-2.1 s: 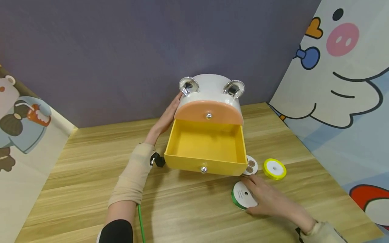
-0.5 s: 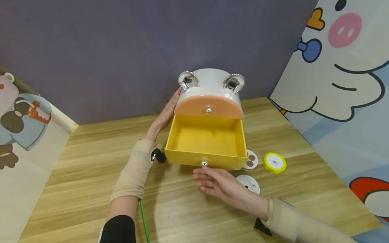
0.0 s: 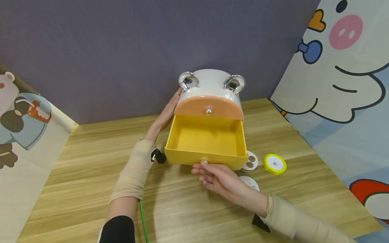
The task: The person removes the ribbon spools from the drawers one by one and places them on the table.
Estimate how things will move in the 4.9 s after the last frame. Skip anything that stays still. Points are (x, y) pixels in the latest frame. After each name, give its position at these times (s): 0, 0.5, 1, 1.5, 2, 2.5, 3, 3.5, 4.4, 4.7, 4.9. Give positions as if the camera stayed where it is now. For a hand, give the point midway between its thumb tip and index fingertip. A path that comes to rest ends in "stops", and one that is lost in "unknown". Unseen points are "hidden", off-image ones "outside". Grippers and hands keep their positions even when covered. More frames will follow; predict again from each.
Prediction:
yellow drawer: (206, 142) (208, 132) (208, 128) stops
gray-green drawer: hidden hidden (200, 136) (200, 136) (200, 136) (206, 135) (207, 138) (206, 144) (205, 153) stops
right hand: (199, 166) (202, 142) (203, 134) (204, 129) (206, 139) (205, 141) (204, 144) (202, 157) (199, 181) (203, 183) (207, 156)

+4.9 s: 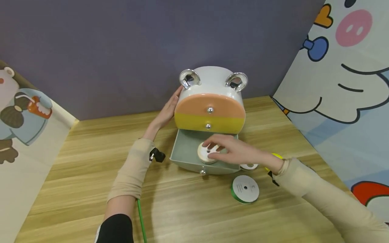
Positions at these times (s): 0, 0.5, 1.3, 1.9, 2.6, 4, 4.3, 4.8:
cream ribbon spool: (208, 152) (207, 152) (208, 152) (218, 151) (254, 161) (284, 189) (284, 196) (283, 194)
right hand: (207, 156) (209, 152) (210, 154) (220, 151) (254, 160) (286, 192) (286, 198) (284, 198)

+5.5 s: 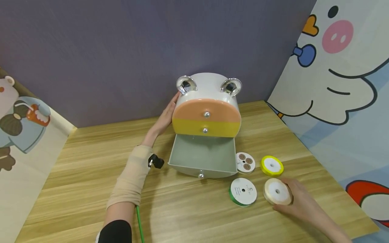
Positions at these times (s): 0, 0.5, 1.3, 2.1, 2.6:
gray-green drawer: (203, 156) (203, 156) (203, 155) (204, 149) (206, 143)
right hand: (280, 196) (273, 182) (194, 186) (198, 168) (201, 153)

